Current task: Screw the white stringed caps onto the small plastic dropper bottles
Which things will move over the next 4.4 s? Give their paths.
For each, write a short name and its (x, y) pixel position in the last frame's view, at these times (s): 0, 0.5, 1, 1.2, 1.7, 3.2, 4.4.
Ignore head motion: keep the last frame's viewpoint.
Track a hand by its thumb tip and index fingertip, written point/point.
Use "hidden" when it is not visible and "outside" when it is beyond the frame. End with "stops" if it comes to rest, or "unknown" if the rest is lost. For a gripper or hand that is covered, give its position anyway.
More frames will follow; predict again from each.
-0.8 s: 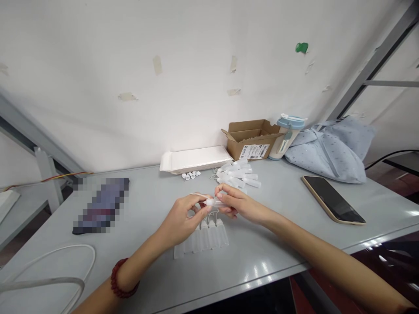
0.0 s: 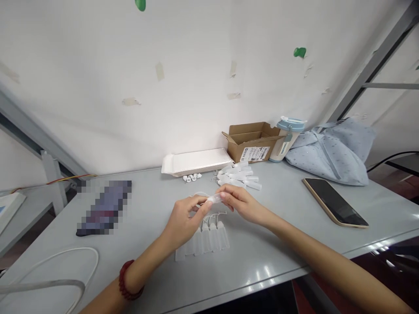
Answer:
small translucent dropper bottle: (219, 198) (219, 201) (219, 189) (240, 160) (239, 171) hidden hidden
white stringed cap: (210, 201) (211, 205) (203, 199) (181, 182) (189, 179) hidden hidden
small dropper bottle with white stringed cap: (223, 236) (223, 236) (223, 236) (223, 236) (223, 236) (223, 204) (213, 202)
left hand: (211, 203)/(213, 210) (212, 208)/(213, 211) (204, 196)/(202, 209) (186, 186)/(188, 186) (185, 188)/(192, 180) (203, 195)/(207, 195) (208, 196)/(210, 213)
right hand: (219, 192)/(218, 202) (219, 193)/(219, 205) (226, 180)/(224, 189) (243, 161)/(239, 161) (235, 172)/(232, 169) (222, 215)/(221, 216) (215, 201)/(219, 203)

